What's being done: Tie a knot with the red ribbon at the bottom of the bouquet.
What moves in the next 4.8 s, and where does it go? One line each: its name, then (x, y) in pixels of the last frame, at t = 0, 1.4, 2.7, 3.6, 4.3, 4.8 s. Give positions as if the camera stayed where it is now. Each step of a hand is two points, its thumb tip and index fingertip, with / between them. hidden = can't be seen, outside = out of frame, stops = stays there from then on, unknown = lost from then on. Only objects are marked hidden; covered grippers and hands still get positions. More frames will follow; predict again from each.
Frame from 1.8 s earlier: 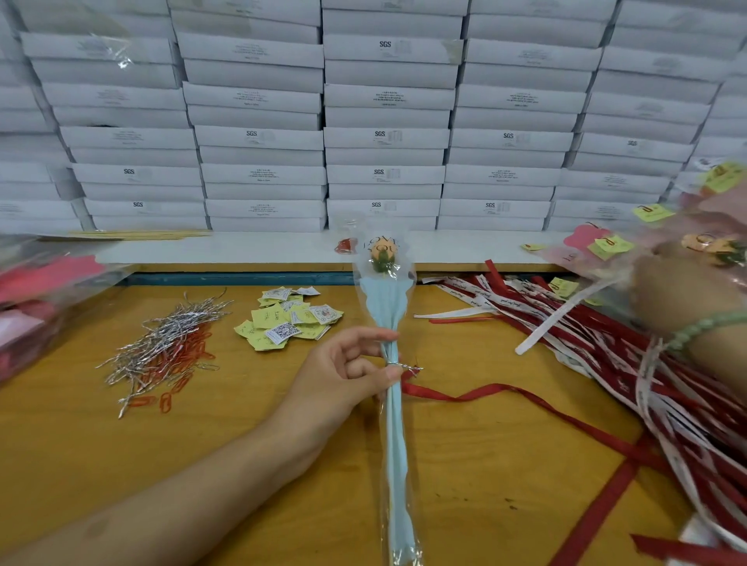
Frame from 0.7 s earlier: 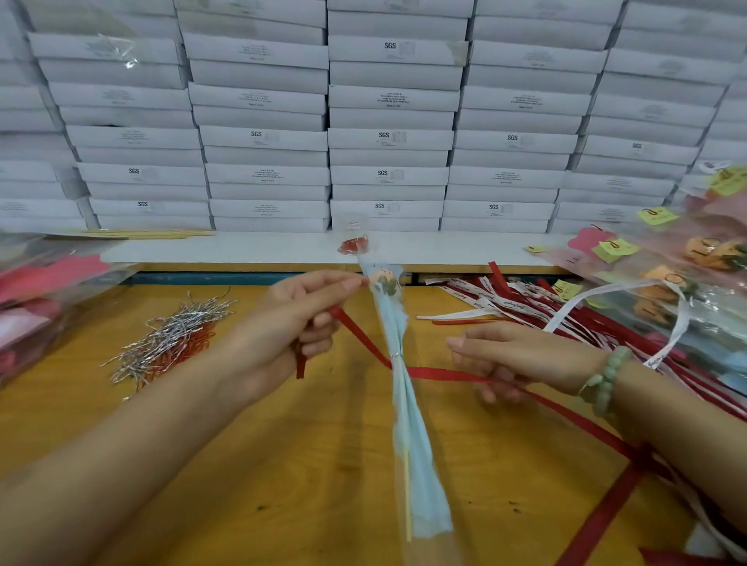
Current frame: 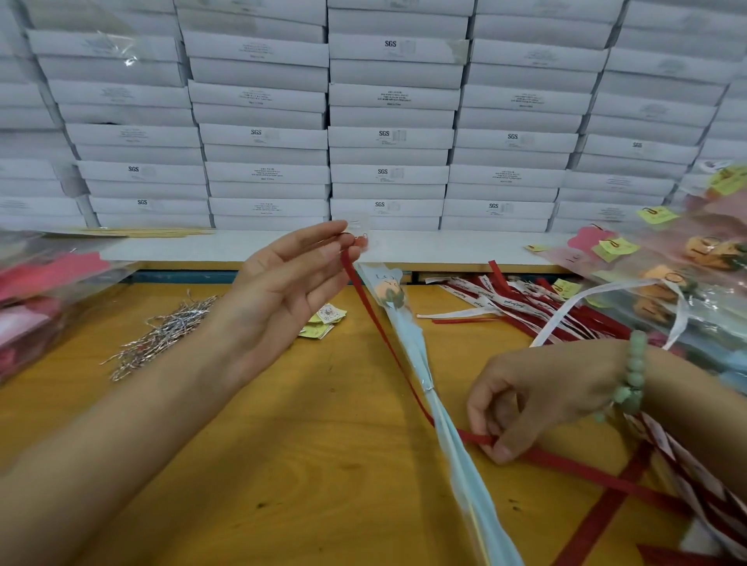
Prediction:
red ribbon: (465, 436) (419, 399) (376, 375) (386, 371) (413, 388) (402, 377)
left hand: (331, 253)/(350, 228) (334, 257)/(361, 281) (399, 332)/(422, 320) (396, 349)/(408, 336) (424, 381)/(424, 365) (412, 374)/(408, 361)
right hand: (488, 460)/(481, 455) (532, 221)/(502, 252) (453, 288)/(453, 270) (442, 313)/(433, 302) (403, 384)/(412, 372) (397, 394)/(407, 376)

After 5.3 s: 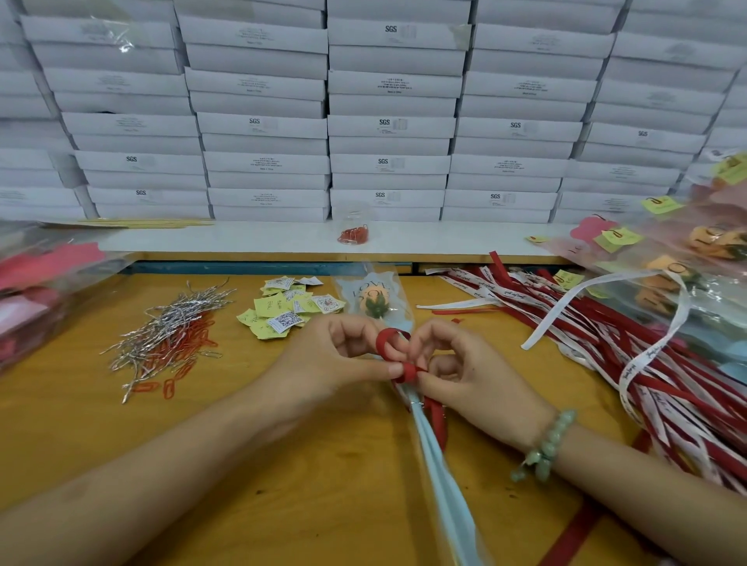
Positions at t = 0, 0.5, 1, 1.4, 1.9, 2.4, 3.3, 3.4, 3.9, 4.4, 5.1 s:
red ribbon: (407, 371) (399, 375) (398, 373) (399, 401) (400, 408) (395, 408) (389, 398) (387, 403) (372, 414) (382, 402) (381, 398)
left hand: (406, 373)/(402, 359) (394, 383)/(395, 366) (380, 395)/(374, 376) (375, 382)/(375, 366) (364, 392)/(373, 384) (374, 410)/(336, 425) (358, 340)/(388, 354) (366, 353)/(391, 358) (370, 364)/(393, 362) (381, 382)/(393, 407) (394, 392)/(407, 404)
right hand: (401, 379)/(407, 362) (405, 371)/(403, 368) (442, 337)/(436, 330) (464, 365)/(446, 358) (426, 366)/(423, 367) (408, 408)/(416, 414) (398, 408)/(406, 396) (404, 387)/(411, 387) (396, 421)/(400, 418) (391, 395)/(394, 383) (412, 355)/(398, 349)

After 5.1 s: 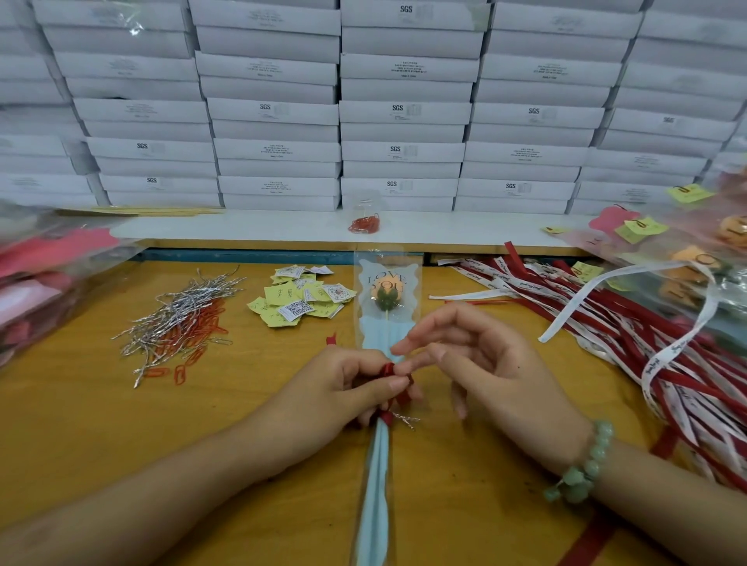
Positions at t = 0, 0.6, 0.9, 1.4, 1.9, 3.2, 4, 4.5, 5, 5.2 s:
orange rose bouquet in blue and clear wrapping: (381, 429) (381, 429) (381, 429) (381, 429) (381, 429) (381, 429) (431, 388) (413, 401) (413, 406) (413, 412)
red ribbon: (394, 389) (394, 388) (394, 391) (400, 383) (414, 393) (429, 400) (399, 484) stops
left hand: (408, 382)/(421, 395) (398, 357)/(408, 394) (399, 364)/(408, 400) (402, 377)/(395, 365) (412, 400)/(417, 388) (417, 418)/(420, 413) (383, 382)/(385, 403) (276, 321)/(281, 303) (280, 322)/(282, 322) (265, 316)/(264, 323)
right hand: (428, 345)/(413, 338) (400, 376)/(409, 378) (400, 382)/(406, 381) (401, 380)/(406, 379) (407, 395)/(412, 366) (444, 376)/(448, 356) (430, 345)/(418, 357) (421, 354)/(406, 393) (418, 360)/(406, 400) (414, 365)/(405, 407)

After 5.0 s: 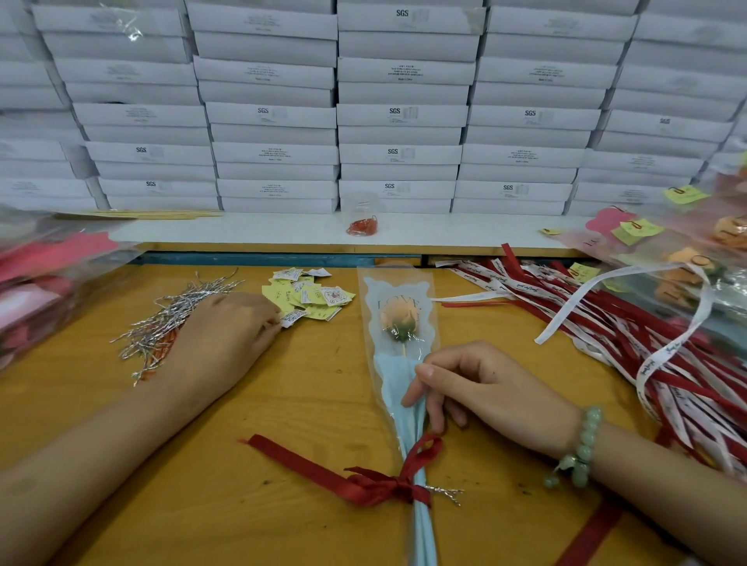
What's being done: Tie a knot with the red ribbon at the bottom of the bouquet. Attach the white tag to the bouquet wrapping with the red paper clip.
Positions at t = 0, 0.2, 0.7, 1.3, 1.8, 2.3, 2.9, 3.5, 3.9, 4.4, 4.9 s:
orange rose bouquet in blue and clear wrapping: (406, 408) (406, 414) (406, 422) (400, 446) stops
white paper tag: (291, 317) (282, 317) (284, 314) (339, 315) (351, 341) (377, 297) (381, 303) (381, 303) (380, 303) (384, 309) (382, 311)
red paper clip: hidden hidden hidden hidden hidden hidden hidden (212, 283) (352, 312) (381, 301) (375, 301)
left hand: (278, 325)/(279, 325) (262, 319)/(261, 326) (281, 319)/(285, 310) (330, 321)/(314, 298) (355, 340)/(339, 322) (313, 325)/(327, 304) (216, 343)/(226, 333) (205, 289)/(218, 282) (356, 312)/(354, 314) (386, 307)/(384, 305) (376, 305)/(374, 300)
right hand: (413, 362)/(402, 402) (409, 367)/(401, 409) (406, 373)/(403, 420) (410, 384)/(409, 449) (370, 329)/(368, 312) (379, 287)/(384, 299) (384, 294)/(386, 302) (381, 295)/(386, 300) (377, 296)/(381, 303) (377, 297)/(376, 291) (382, 285)/(373, 290)

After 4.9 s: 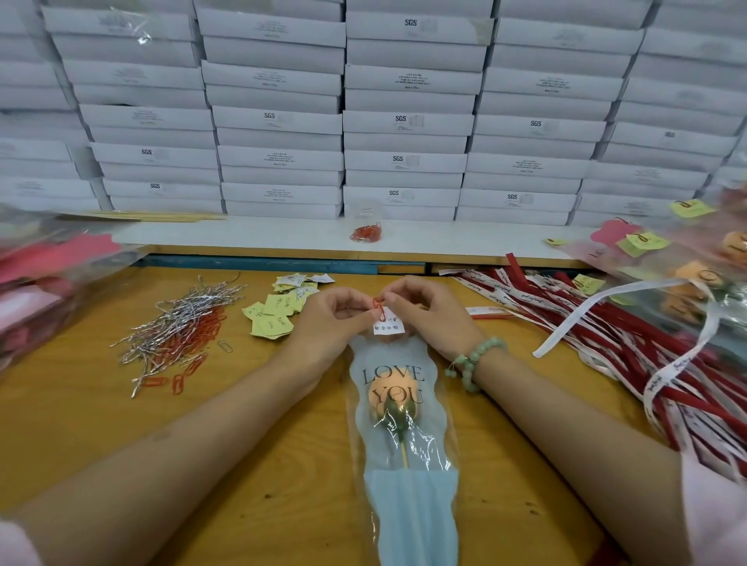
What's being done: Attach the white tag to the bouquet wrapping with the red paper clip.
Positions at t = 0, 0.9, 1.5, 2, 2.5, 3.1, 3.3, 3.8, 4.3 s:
red paper clip: (379, 309) (385, 313) (381, 315) (380, 311) (393, 294) (386, 302) (387, 303) (378, 305) (383, 299)
right hand: (386, 294)/(377, 299) (391, 292)/(391, 294) (380, 299)/(381, 302) (381, 302)/(382, 307) (397, 283)/(392, 287) (391, 292)/(390, 293) (393, 290)/(386, 294) (387, 299)/(378, 292) (397, 289)/(384, 285)

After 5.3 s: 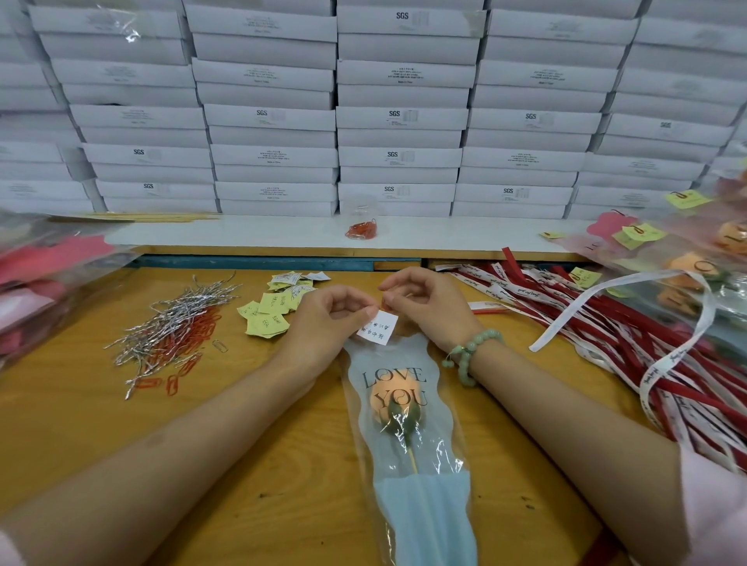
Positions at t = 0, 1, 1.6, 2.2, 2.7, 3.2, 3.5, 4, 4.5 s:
orange rose bouquet in blue and clear wrapping: (414, 473) (414, 473) (414, 473) (414, 473) (404, 435) (402, 425) (396, 418) (388, 433) hidden
white paper tag: (377, 327) (374, 324) (373, 325) (367, 325) (388, 290) (390, 281) (390, 281) (390, 281) hidden
red paper clip: (383, 303) (380, 303) (378, 304) (371, 311) (394, 280) (397, 275) (397, 275) (397, 275) hidden
left hand: (375, 309)/(379, 304) (370, 307)/(371, 303) (370, 308)/(370, 303) (364, 305)/(366, 295) (372, 278)/(345, 251) (402, 333)/(391, 288) (394, 324)/(372, 279) (386, 316)/(368, 277) unknown
right hand: (385, 293)/(382, 289) (378, 292)/(380, 293) (380, 292)/(378, 295) (373, 300)/(374, 303) (397, 276)/(394, 272) (416, 261)/(403, 260) (424, 214)/(435, 216) (395, 435)/(420, 460) unknown

